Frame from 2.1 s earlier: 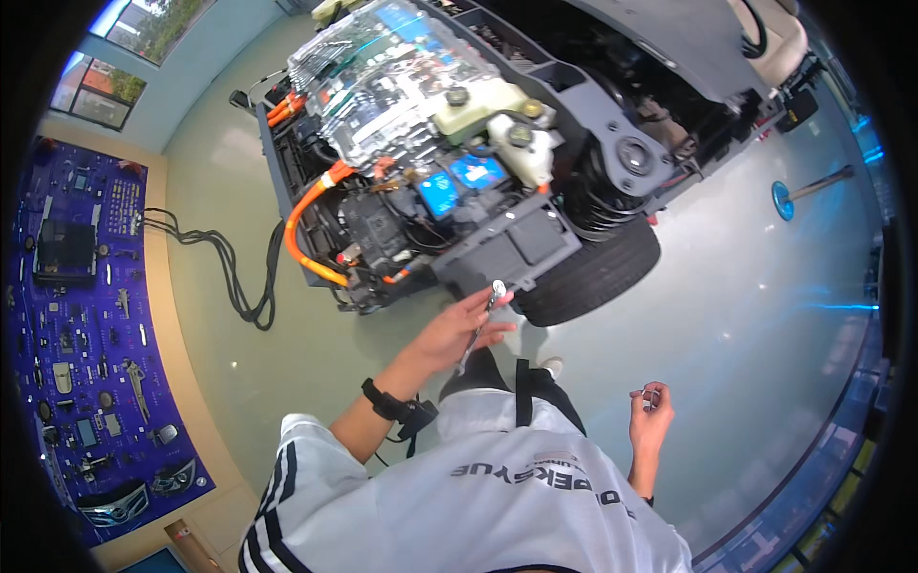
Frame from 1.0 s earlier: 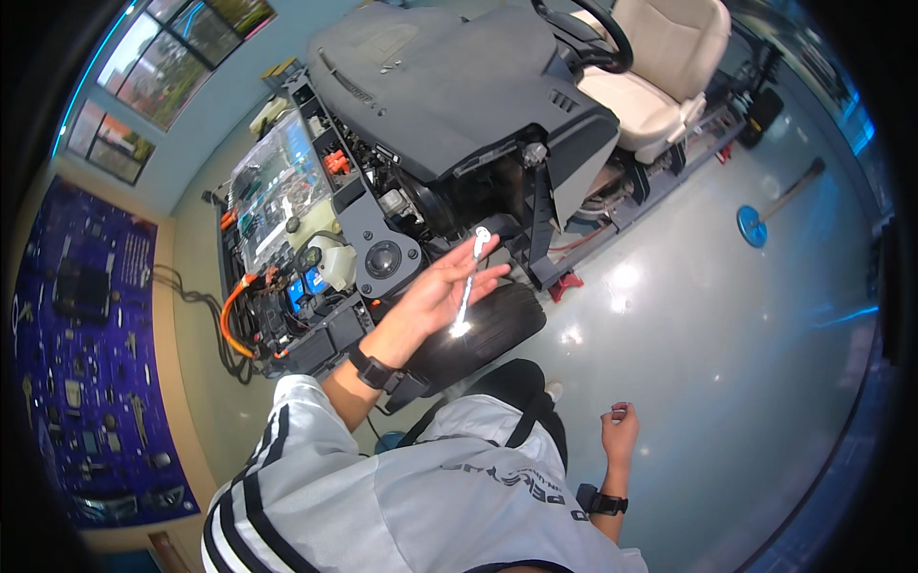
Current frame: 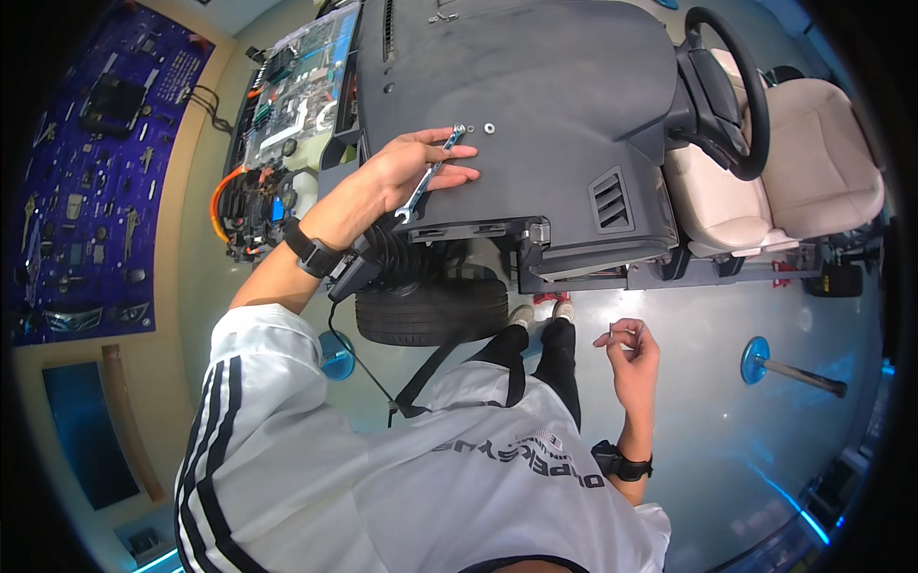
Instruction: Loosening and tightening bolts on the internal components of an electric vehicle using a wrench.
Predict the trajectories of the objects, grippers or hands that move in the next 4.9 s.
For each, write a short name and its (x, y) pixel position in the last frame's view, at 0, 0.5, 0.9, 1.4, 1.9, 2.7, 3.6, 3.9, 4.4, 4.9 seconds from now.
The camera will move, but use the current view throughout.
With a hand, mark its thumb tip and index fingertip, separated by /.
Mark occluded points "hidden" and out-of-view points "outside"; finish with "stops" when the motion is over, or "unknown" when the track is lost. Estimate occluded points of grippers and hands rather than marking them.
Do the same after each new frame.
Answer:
silver combination wrench: (430, 173) (407, 210) (416, 394) (386, 449) (344, 460) (277, 388) (250, 339) (255, 314) (253, 293) (288, 282)
L-shaped hex key: (624, 334) (623, 184) hidden hidden hidden (278, 388) (242, 343) (250, 317) (299, 260) (310, 272)
small steel bolt: (610, 334) (601, 191) (479, 129) (435, 143) hidden hidden hidden hidden hidden hidden
left hand: (448, 146)/(454, 129) (420, 178)/(413, 156) (410, 367)/(402, 345) (375, 436)/(371, 421) (340, 459)/(340, 444) (277, 382)/(284, 393) (251, 335)/(252, 343) (255, 306)/(260, 317) (257, 277)/(261, 279) (285, 281)/(292, 282)
right hand: (613, 335)/(616, 325) (609, 202)/(606, 180) (481, 133)/(477, 128) (512, 107)/(517, 102) (600, 105)/(609, 97) (277, 392)/(282, 387) (242, 337)/(248, 342) (254, 308)/(259, 316) (298, 254)/(302, 258) (317, 252)/(320, 253)

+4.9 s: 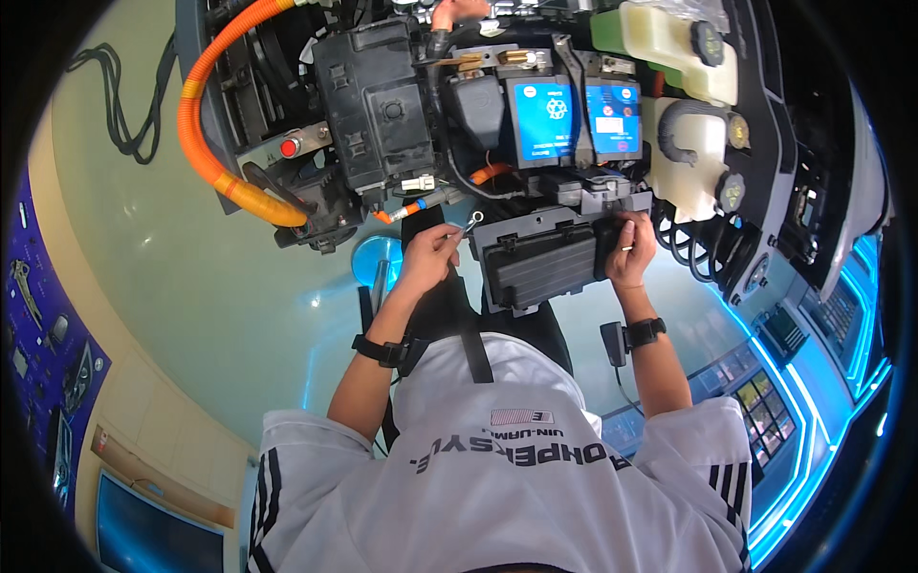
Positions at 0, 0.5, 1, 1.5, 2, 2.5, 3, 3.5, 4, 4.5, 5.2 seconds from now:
silver combination wrench: (459, 235) (456, 226) (459, 234) (473, 241) (487, 223) (502, 217) (505, 223) (522, 223) (522, 220) (527, 216) (535, 216)
left hand: (457, 236)/(463, 233) (447, 237)/(448, 225) (445, 248)/(449, 239) (476, 243)/(476, 234) (488, 218)/(501, 217) (498, 209)/(505, 216) (502, 219)/(514, 217) (514, 224)/(529, 215) (512, 219)/(528, 211) (517, 220)/(534, 212) (506, 238)/(529, 220)
right hand: (631, 215)/(623, 211) (633, 213)/(626, 209) (640, 220)/(635, 217) (661, 235)/(665, 217) (653, 230)/(655, 212) (649, 224)/(648, 215) (645, 222)/(641, 217) (647, 222)/(645, 215) (654, 229)/(654, 217) (651, 232)/(663, 211) (655, 228)/(653, 219)

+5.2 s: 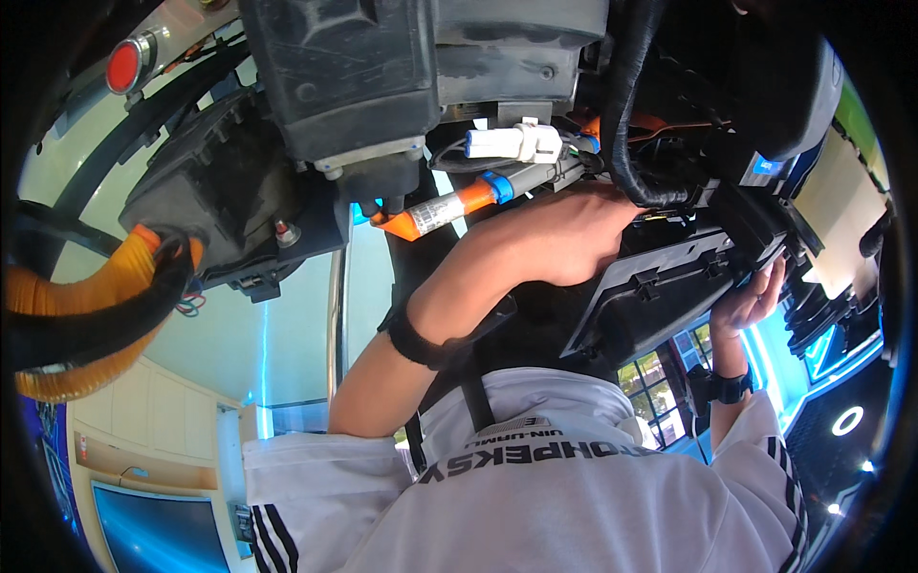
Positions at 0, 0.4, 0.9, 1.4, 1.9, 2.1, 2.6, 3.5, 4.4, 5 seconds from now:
left hand: (599, 238)/(638, 214) (649, 215)/(647, 201) (654, 219)/(652, 205) (643, 226)/(651, 199) (648, 227)/(649, 216) (669, 220)/(656, 211) (653, 219)/(646, 205) (662, 239)/(669, 215) (648, 216)/(655, 196) (652, 226)/(660, 200)

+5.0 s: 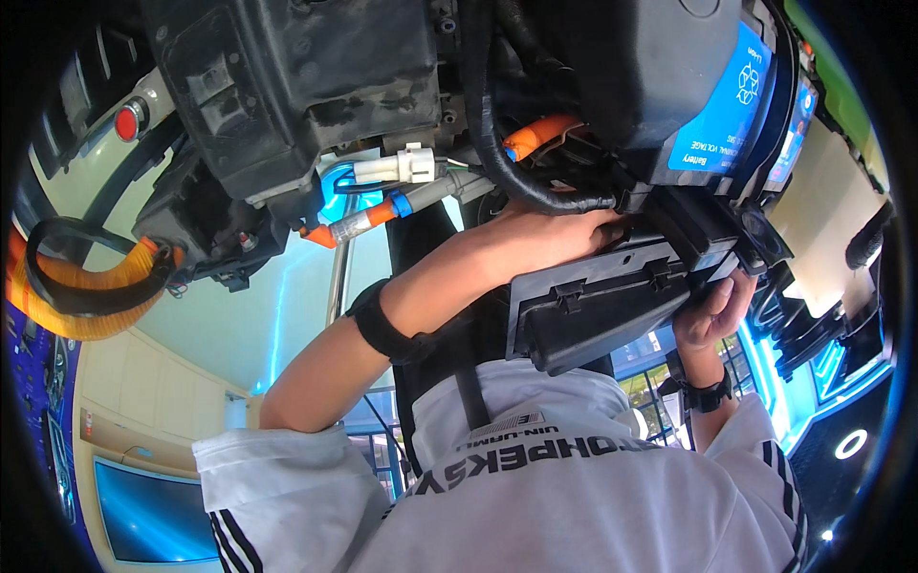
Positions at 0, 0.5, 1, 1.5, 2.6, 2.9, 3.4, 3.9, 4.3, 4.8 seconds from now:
silver combination wrench: hidden (589, 225) (601, 227) hidden hidden hidden hidden (534, 221) (470, 295) (487, 262)
L-shaped hex key: hidden hidden hidden hidden hidden hidden hidden (722, 286) (691, 357) hidden
left hand: (604, 234)/(619, 208) (587, 240)/(588, 214) (592, 227)/(590, 202) (605, 241)/(618, 218) (637, 234)/(649, 215) (642, 240)/(657, 225) (606, 233)/(619, 218) (527, 223)/(540, 208) (474, 278)/(480, 263) (476, 270)/(498, 238)
right hand: (729, 275)/(724, 253) (728, 278)/(723, 258) (727, 277)/(721, 259) (729, 277)/(721, 256) (735, 275)/(744, 242) (737, 273)/(744, 239) (731, 274)/(729, 249) (744, 289)/(728, 258) (713, 421)/(727, 367) (668, 321)/(670, 298)

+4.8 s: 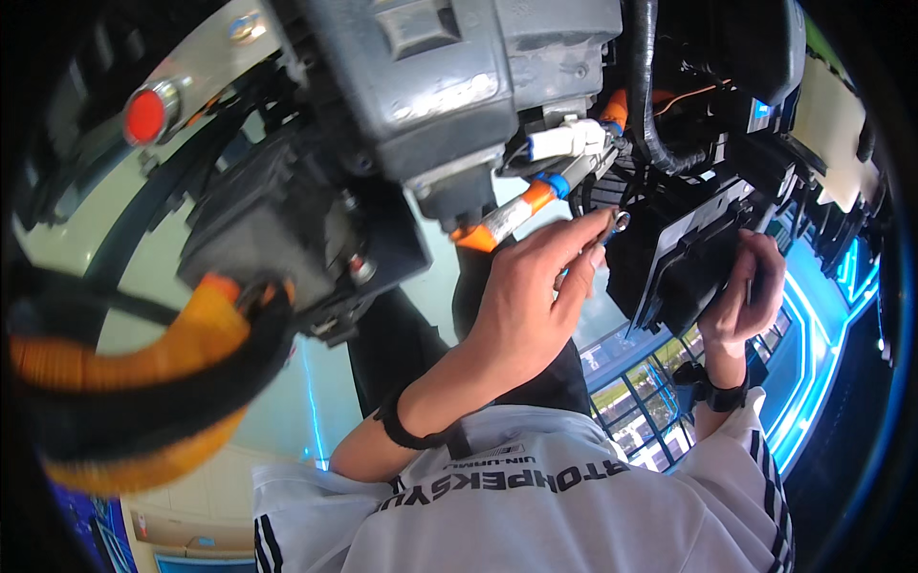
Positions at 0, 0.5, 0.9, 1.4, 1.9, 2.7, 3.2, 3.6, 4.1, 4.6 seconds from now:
silver combination wrench: (602, 239) (643, 211) (633, 197) (631, 225) hidden hidden hidden (681, 198) stops
left hand: (596, 249)/(604, 213) (616, 229)/(626, 198) (578, 224)/(615, 184) (626, 236)/(642, 211) (631, 231)/(659, 187) (667, 201)/(660, 189) (662, 205)/(659, 194) (663, 202)/(662, 187) (655, 199)/(653, 189) (662, 197)/(664, 189)
right hand: (752, 250)/(749, 229) (753, 250)/(748, 236) (752, 257)/(749, 239) (750, 258)/(745, 240) (746, 264)/(741, 245) (742, 270)/(735, 256) stops

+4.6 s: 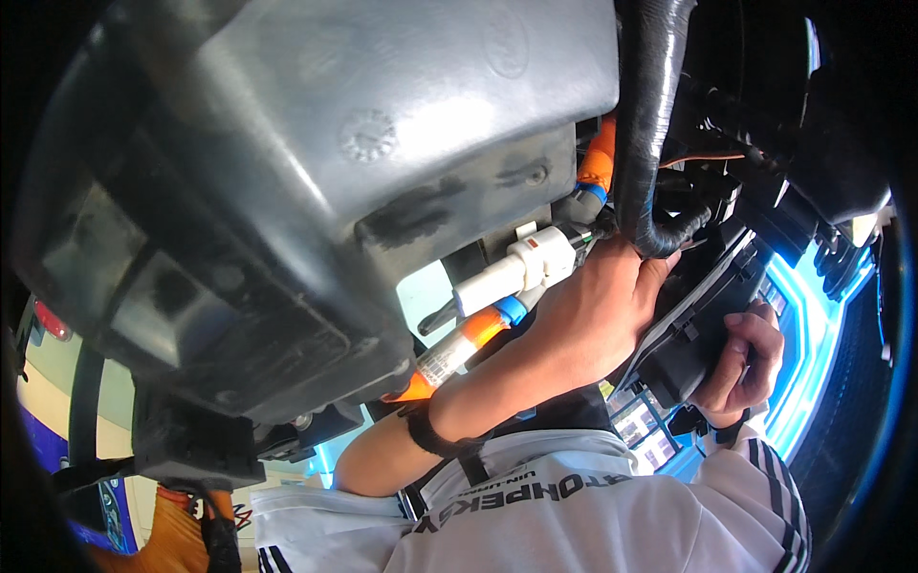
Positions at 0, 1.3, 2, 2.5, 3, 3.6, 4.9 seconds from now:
silver combination wrench: (680, 248) (671, 249) (657, 252) (596, 269) (608, 268) (623, 261) (622, 248)
L-shaped hex key: hidden hidden hidden (791, 284) (812, 309) (779, 270) (771, 257)
left hand: (658, 252)/(660, 236) (652, 253)/(655, 240) (662, 253)/(672, 234) (624, 270)/(640, 239) (627, 275)/(644, 236) (655, 272)/(674, 238) (653, 265)/(677, 231)
right hand: (737, 330)/(736, 314) (734, 333)/(731, 318) (714, 333)/(729, 317) (850, 331)/(827, 330) (837, 301)/(803, 281) (836, 283)/(776, 293) (789, 293)/(792, 279)

